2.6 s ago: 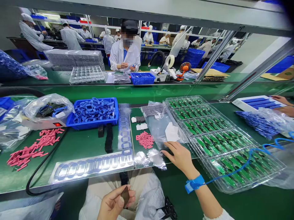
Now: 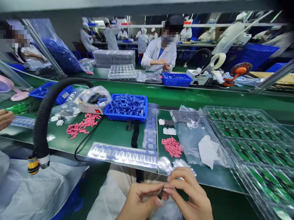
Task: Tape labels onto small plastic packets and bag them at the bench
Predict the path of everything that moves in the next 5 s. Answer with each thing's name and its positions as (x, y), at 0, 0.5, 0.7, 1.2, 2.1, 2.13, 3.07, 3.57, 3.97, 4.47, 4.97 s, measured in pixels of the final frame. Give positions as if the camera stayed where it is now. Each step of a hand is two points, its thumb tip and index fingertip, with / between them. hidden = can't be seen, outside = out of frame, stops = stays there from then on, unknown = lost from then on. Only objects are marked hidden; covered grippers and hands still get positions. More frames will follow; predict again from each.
small dark plastic lens: (161, 193) (158, 192) (158, 196) (153, 187) (160, 195) (158, 195) (125, 160) (117, 151) stops
white wiping cloth: (208, 151) (208, 151) (208, 151) (208, 151) (208, 151) (208, 151) (208, 151) (208, 151) (207, 146) (145, 167) (156, 163)
left hand: (161, 200)/(167, 186) (159, 205)/(167, 191) (157, 206)/(164, 192) (150, 185)/(159, 180) (158, 194)/(173, 198) (157, 192)/(170, 195) (103, 154)/(103, 145) unknown
right hand: (169, 184)/(167, 189) (162, 187)/(164, 192) (166, 195)/(164, 200) (173, 197)/(169, 190) (159, 202)/(157, 186) (157, 200)/(156, 184) (117, 153)/(117, 144) (160, 142)/(163, 133) (207, 143)/(206, 143) (161, 165)/(151, 162) (167, 157)/(165, 165)

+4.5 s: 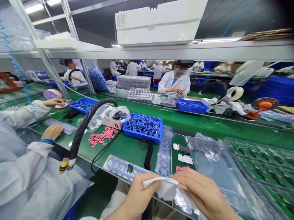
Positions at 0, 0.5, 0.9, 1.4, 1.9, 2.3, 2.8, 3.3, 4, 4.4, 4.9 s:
white wiping cloth: (164, 186) (175, 186) (178, 189) (174, 189) (166, 186) (153, 168) (126, 136) (125, 129) (127, 125) stops
thin clear plastic bag: (214, 168) (214, 168) (214, 168) (214, 168) (214, 168) (214, 168) (214, 168) (214, 168) (214, 168) (219, 171) (234, 173)
left hand: (164, 180)/(169, 184) (164, 189)/(166, 178) (168, 179)/(168, 167) (168, 182)/(173, 187) (159, 181)/(163, 184) (150, 168)/(151, 164) (124, 131)/(126, 133) (124, 125)/(124, 125) (127, 139)/(124, 130) (193, 190)/(197, 183) (206, 145)/(203, 150)
right hand: (180, 188)/(170, 182) (186, 181)/(184, 190) (180, 179)/(176, 185) (175, 180)/(172, 173) (170, 183)/(172, 183) (151, 164)/(147, 165) (139, 143)/(138, 138) (157, 165)/(155, 162) (222, 205)/(222, 191) (235, 193)/(229, 194) (254, 167)/(248, 165)

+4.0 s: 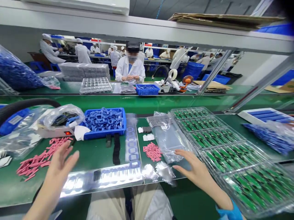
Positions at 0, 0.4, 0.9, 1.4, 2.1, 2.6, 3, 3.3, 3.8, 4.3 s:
thin clear plastic bag: (170, 139) (171, 139) (180, 138) (180, 136) (184, 126) (181, 121) (179, 120) (177, 119) (179, 119) (180, 118)
large clear plastic bag: hidden hidden hidden (195, 143) (195, 143) (195, 143) (193, 141) (193, 139) (191, 134) (197, 141)
left hand: (79, 151)/(73, 141) (154, 170)/(156, 161) (160, 123)/(159, 128) (151, 121)/(150, 120) unknown
right hand: (175, 165)/(173, 154) (181, 150)/(178, 152) (187, 129)/(184, 128) (194, 136)/(190, 136) (190, 126)/(189, 123) (185, 155)/(177, 150) (167, 144)/(170, 134) (173, 147)/(174, 135) (177, 142)/(179, 132) (191, 153)/(184, 149)

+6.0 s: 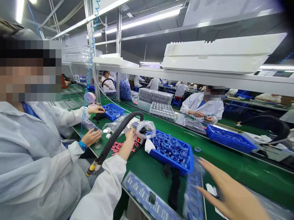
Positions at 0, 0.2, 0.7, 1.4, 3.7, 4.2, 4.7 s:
thin clear plastic bag: (130, 128) (121, 125) stops
plastic bag of black and blue parts: (146, 130) (146, 130) (138, 125) (139, 122) stops
roll of masking tape: hidden hidden (134, 132) (136, 128) (131, 138) (193, 192) outside
left hand: (134, 128)/(134, 128) (133, 126)/(134, 127) (134, 127)/(136, 127) (134, 122)/(136, 123) (140, 128)/(143, 131) (204, 198)/(195, 219) (213, 209)/outside

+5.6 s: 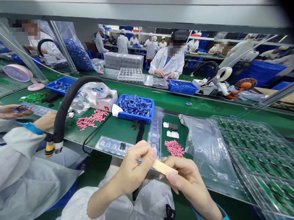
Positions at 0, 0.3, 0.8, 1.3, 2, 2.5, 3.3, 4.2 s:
roll of masking tape: (160, 167) (164, 152) (166, 155) (165, 155) (169, 158) (176, 157) (181, 161) (175, 165)
strip of masking tape: hidden hidden hidden hidden (152, 162) (147, 163) (164, 167) (154, 158)
left hand: (153, 150)/(150, 168) (156, 158)/(155, 152) (157, 157)/(156, 163) (159, 165)/(153, 165) (143, 159)/(138, 170) (135, 163)/(132, 173) (165, 168)/(166, 172) (157, 167)/(157, 155)
right hand: (167, 174)/(163, 183) (164, 166)/(158, 160) (162, 169)/(156, 164) (160, 167)/(158, 167) (169, 164)/(167, 167) (170, 160)/(172, 165) (171, 171)/(168, 171) (186, 167)/(179, 171)

